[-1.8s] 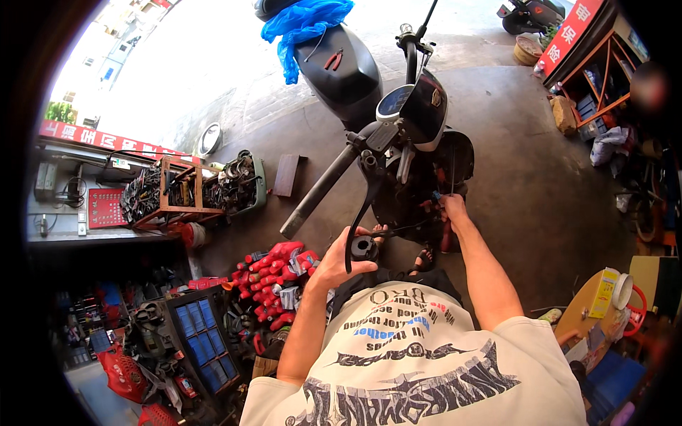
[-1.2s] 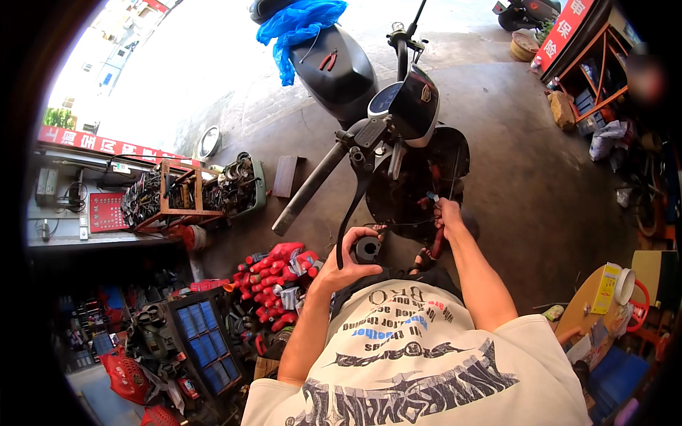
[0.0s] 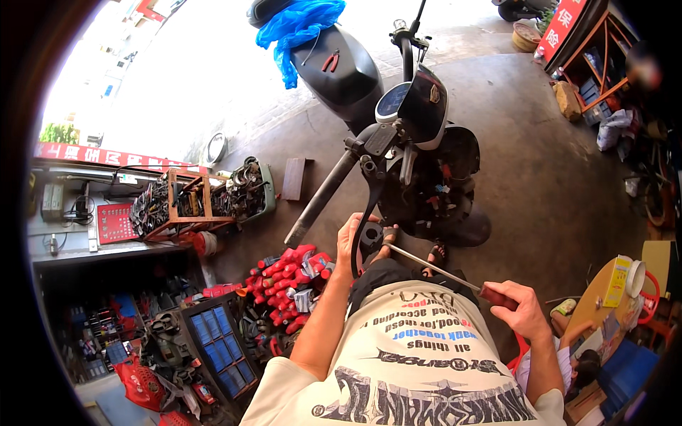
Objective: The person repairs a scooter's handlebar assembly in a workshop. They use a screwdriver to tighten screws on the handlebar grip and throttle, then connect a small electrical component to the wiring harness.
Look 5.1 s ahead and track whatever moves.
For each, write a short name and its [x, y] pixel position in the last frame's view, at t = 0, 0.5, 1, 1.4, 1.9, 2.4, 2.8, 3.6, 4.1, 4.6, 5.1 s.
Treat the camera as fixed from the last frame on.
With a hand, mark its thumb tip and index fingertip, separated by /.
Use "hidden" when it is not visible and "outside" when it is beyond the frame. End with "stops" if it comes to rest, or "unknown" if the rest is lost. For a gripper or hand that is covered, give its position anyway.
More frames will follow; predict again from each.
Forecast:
long red-handled screwdriver: [474, 289] [460, 288] [458, 286] [459, 287] [457, 285] [458, 268] [460, 263] [462, 266] stops
left hand: [356, 218]/[376, 221] [345, 214]/[370, 217] [347, 216]/[370, 218] [346, 214]/[372, 217] [348, 213]/[367, 214] stops
right hand: [498, 309]/[491, 285] [484, 308]/[476, 285] [483, 309]/[475, 285] [483, 308]/[475, 284] [491, 294]/[477, 290] [509, 273]/[499, 268] [507, 276]/[503, 267] [513, 272]/[505, 267] [510, 278]/[500, 273] [509, 278]/[499, 273] [505, 280]/[499, 272]

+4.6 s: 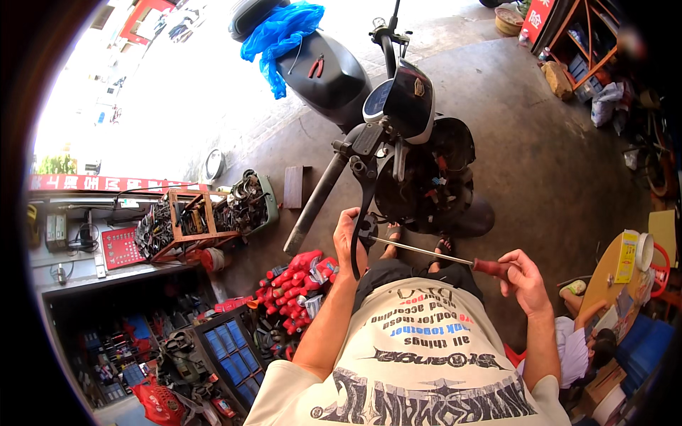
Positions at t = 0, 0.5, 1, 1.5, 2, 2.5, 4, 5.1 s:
long red-handled screwdriver: [464, 262] [463, 261] [471, 248] [466, 251] [462, 255] [467, 246] stops
right hand: [514, 264]/[503, 261] [510, 267]/[503, 260] [517, 263]/[515, 256] [513, 264]/[510, 257] [513, 256]/[500, 262] [523, 248]/[505, 247] [514, 257]/[504, 251] [513, 258]/[508, 251]

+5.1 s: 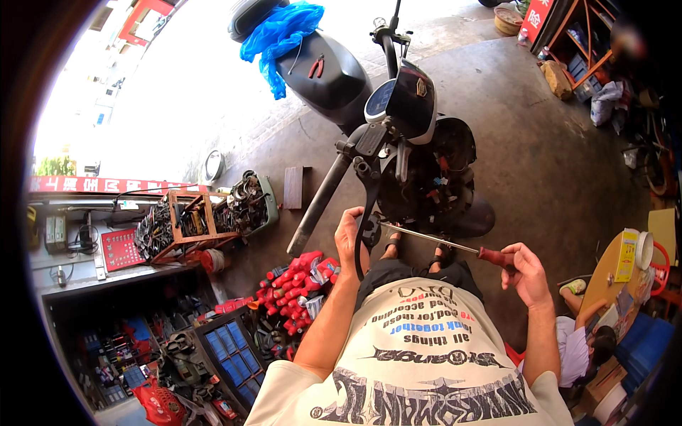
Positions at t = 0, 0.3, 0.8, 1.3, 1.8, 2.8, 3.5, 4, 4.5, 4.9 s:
black throttle grip with cable: [370, 230] [380, 232] [386, 232] [380, 243] [305, 275] [279, 280] [283, 262] [285, 261] [282, 263] [284, 255]
long red-handled screwdriver: [470, 250] [494, 233] [431, 243] [403, 258] [391, 258] [393, 256] [399, 251] [395, 250] [410, 251] [411, 231]
left hand: [349, 215]/[367, 213] [363, 215]/[381, 214] [366, 216]/[387, 214] [373, 235]/[380, 223] [309, 287]/[305, 254] [298, 277]/[288, 244] [294, 248]/[293, 229] [295, 243]/[294, 223] [284, 249]/[290, 241] [298, 267]/[285, 240]
right hand: [516, 259]/[510, 251] [555, 234]/[547, 226] [421, 247]/[413, 226] [392, 262]/[389, 241] [380, 263]/[374, 245] [381, 260]/[380, 249] [386, 255]/[386, 244] [383, 255]/[382, 244] [395, 255]/[396, 246] [396, 234]/[397, 222]

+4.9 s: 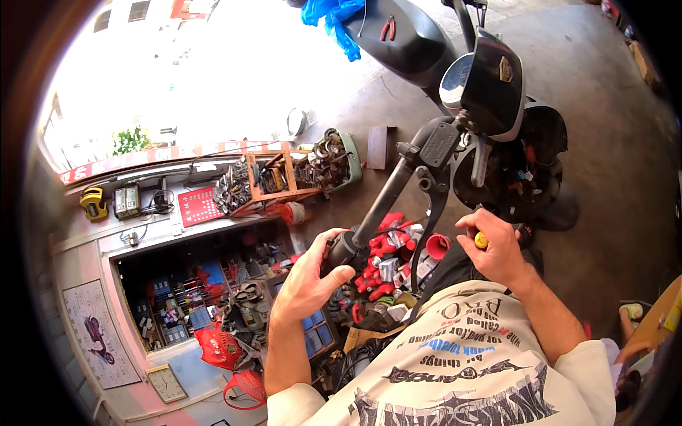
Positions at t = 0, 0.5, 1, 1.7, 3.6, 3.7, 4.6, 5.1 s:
black throttle grip with cable: [341, 253] [357, 249] [368, 220] [385, 208] [392, 197] [393, 198] [391, 193] [390, 189]
long red-handled screwdriver: [480, 240] [496, 216] [525, 212] [518, 200] [519, 199] [519, 199] [534, 206] [578, 220]
left hand: [354, 269]/[345, 236] [364, 260]/[366, 230] [377, 224]/[372, 204] [406, 237]/[374, 176] [410, 215]/[385, 165] [410, 216]/[386, 165] [414, 209]/[386, 165] [413, 200]/[388, 161]
right hand: [464, 240]/[465, 228] [475, 215]/[475, 200] [507, 216]/[507, 200] [498, 206]/[498, 190] [499, 203]/[498, 191] [499, 203]/[498, 191] [514, 208]/[514, 195] [616, 164]/[605, 156]

